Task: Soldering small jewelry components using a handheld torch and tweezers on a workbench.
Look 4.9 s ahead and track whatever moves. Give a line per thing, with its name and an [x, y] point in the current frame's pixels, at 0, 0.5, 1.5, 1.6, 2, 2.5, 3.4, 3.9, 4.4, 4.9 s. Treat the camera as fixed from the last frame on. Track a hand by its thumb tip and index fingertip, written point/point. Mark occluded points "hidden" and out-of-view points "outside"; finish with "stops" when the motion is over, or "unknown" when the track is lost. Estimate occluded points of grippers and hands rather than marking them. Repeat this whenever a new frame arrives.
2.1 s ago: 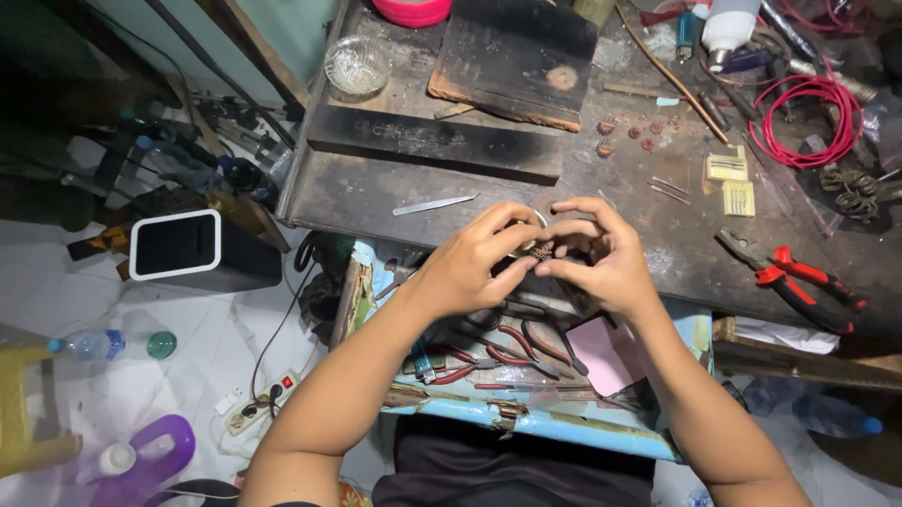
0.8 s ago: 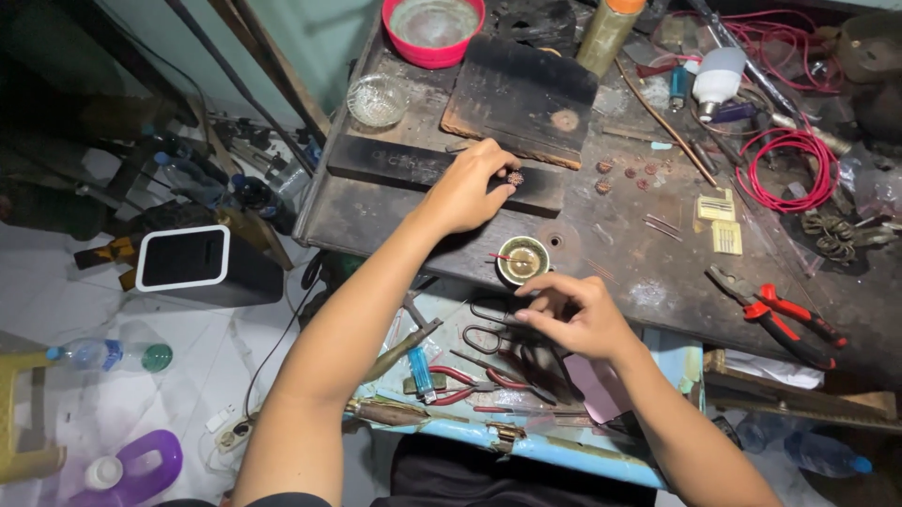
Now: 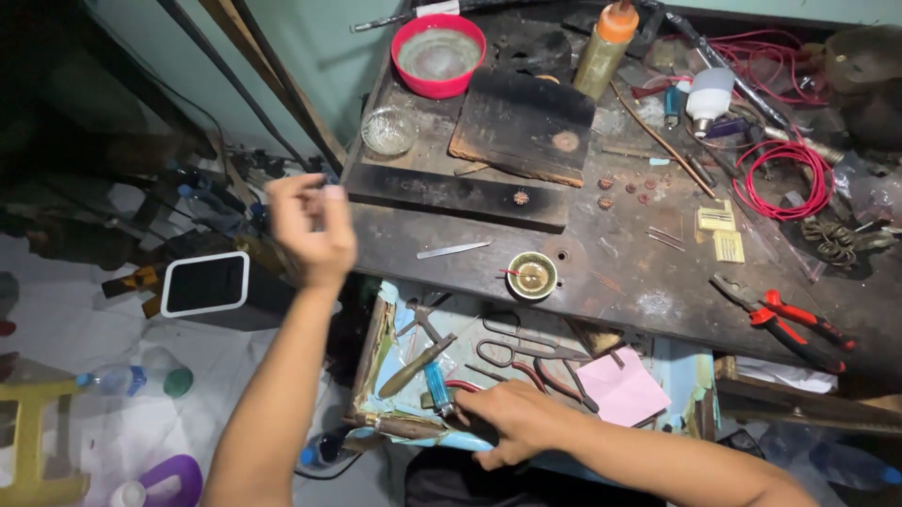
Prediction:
metal soldering torch: hidden hidden [349, 276] [413, 276] [521, 288] [564, 309] [559, 313] [552, 312] [539, 309] [485, 290]
blue lighter: [437, 386] [437, 386] [437, 386] [437, 386] [446, 340] [483, 312] [542, 245] [537, 250] [459, 331] hidden
left hand: [330, 189]/[323, 182] [325, 199]/[334, 202] [345, 326]/[366, 327] [355, 313]/[366, 303] [427, 335]/[454, 320] [493, 312]/[482, 303] [537, 196]/[552, 247] [528, 224]/[545, 258] [474, 326]/[449, 320] [472, 316]/[473, 283]
right hand: [483, 463]/[470, 416] [484, 418]/[478, 383] [358, 341]/[357, 295] [410, 344]/[395, 318] [518, 351]/[495, 334] [541, 381]/[552, 327] [537, 388]/[578, 321] [527, 391]/[569, 320] [512, 386]/[553, 315] [489, 390]/[528, 295]

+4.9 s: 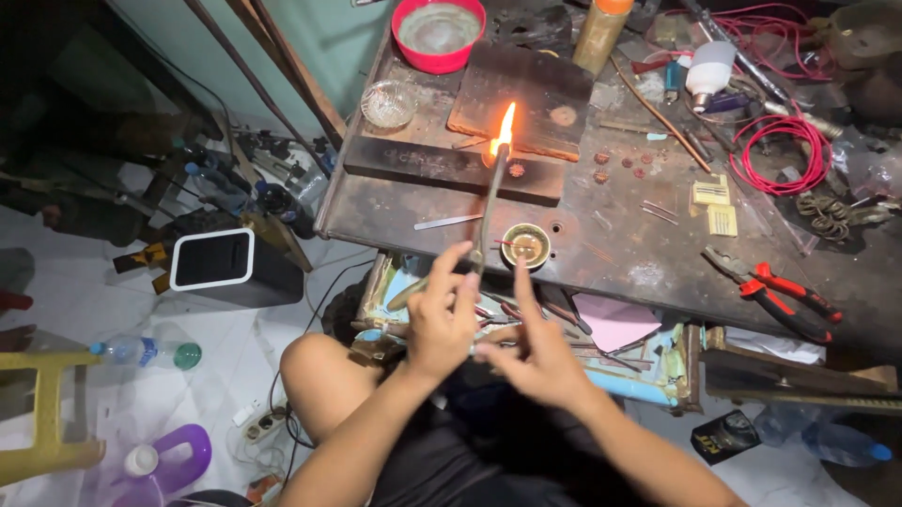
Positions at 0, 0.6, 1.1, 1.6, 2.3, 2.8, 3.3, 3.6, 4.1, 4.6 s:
metal soldering torch: [479, 253] [474, 250] [475, 259] [464, 263] [449, 250] [481, 247] [461, 249] [479, 266] [462, 233] [447, 231]
left hand: [467, 279]/[468, 247] [461, 268]/[468, 239] [461, 278]/[468, 248] [451, 283]/[457, 254] [436, 270]/[439, 242] [474, 267]/[480, 240] [455, 271]/[454, 242] [469, 287]/[474, 260] [456, 253]/[459, 227] [442, 247]/[440, 223]
right hand: [482, 351]/[522, 260] [484, 322]/[477, 312] [476, 350]/[475, 338] [476, 351]/[476, 339] [464, 385]/[456, 358] [464, 420]/[456, 382] [452, 391]/[445, 385] [455, 402]/[444, 396] [454, 383]/[450, 373] [454, 393]/[442, 370]

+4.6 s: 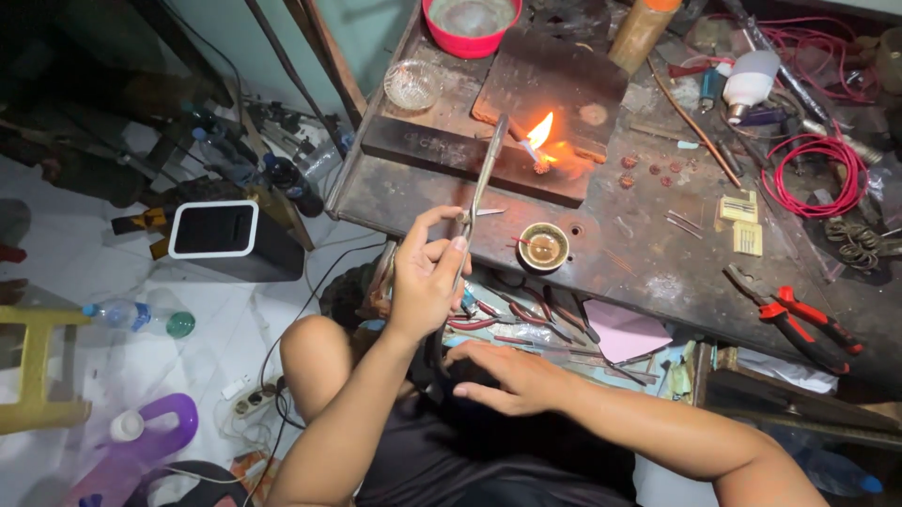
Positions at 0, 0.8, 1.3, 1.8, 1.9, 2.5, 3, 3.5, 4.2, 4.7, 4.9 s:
metal soldering torch: [468, 223] [476, 263] [488, 275] [492, 275] [494, 277] [505, 276] [487, 230] [447, 233] [490, 276] [531, 280] [536, 279]
left hand: [461, 238]/[461, 214] [468, 286]/[468, 258] [479, 298]/[482, 271] [482, 299]/[485, 272] [482, 300]/[488, 274] [491, 301]/[499, 274] [476, 250]/[482, 226] [435, 248]/[434, 220] [473, 295]/[483, 270] [506, 313]/[530, 292] [513, 311]/[537, 289]
right hand: [459, 391]/[447, 366] [457, 411]/[453, 382] [460, 417]/[456, 388] [461, 415]/[461, 386] [461, 417]/[461, 388] [463, 419]/[461, 389] [460, 400]/[445, 369] [472, 369]/[463, 349] [487, 336]/[483, 335] [505, 339]/[511, 366] [506, 339]/[518, 363]

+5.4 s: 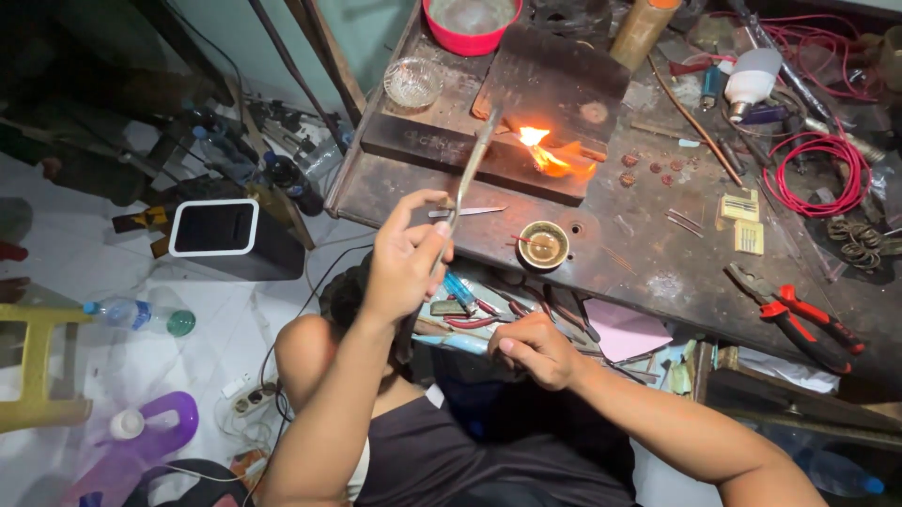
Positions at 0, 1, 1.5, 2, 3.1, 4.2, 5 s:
metal soldering torch: [454, 214] [470, 268] [515, 276] [469, 211] [516, 284] [444, 238] [502, 285]
left hand: [441, 224]/[441, 193] [458, 289]/[460, 262] [500, 296]/[515, 273] [454, 226]/[462, 197] [499, 309]/[520, 289] [431, 254]/[431, 224] [487, 305]/[499, 285]

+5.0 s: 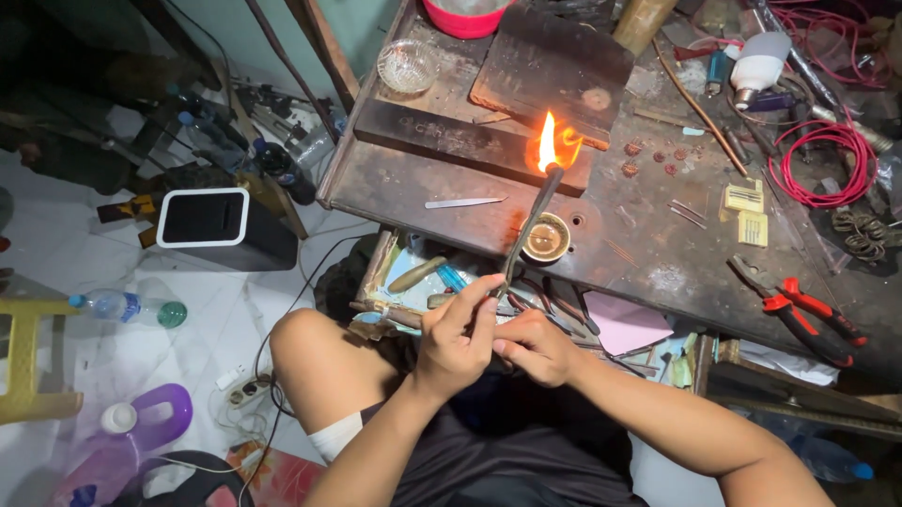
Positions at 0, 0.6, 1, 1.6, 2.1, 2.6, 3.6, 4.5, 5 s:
metal soldering torch: [505, 280] [436, 236] [432, 200] [445, 241] [484, 267] [447, 238] [473, 262] [440, 226] [444, 225]
left hand: [488, 300]/[501, 280] [426, 250]/[421, 223] [423, 212]/[417, 183] [435, 262]/[431, 233] [475, 284]/[478, 257] [436, 256]/[434, 226] [463, 281]/[463, 255] [430, 244]/[428, 214] [433, 245]/[431, 215]

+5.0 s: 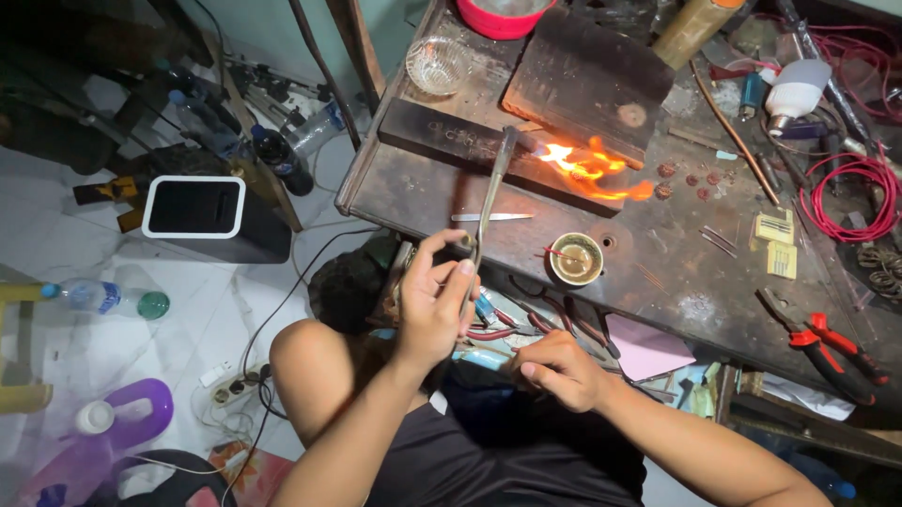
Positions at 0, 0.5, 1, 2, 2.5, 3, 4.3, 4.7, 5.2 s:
left hand: [465, 265]/[463, 232] [464, 260]/[462, 228] [465, 253]/[467, 226] [459, 253]/[463, 230] [462, 252]/[468, 228] [464, 254]/[470, 228] [483, 258]/[481, 230] stops
right hand: [517, 361]/[534, 390] [514, 362]/[527, 390] [511, 362]/[516, 380] [509, 365]/[511, 381] [508, 365]/[512, 381] [506, 364]/[510, 380] [523, 385]/[523, 391] [529, 386]/[528, 390] [531, 386]/[531, 390]

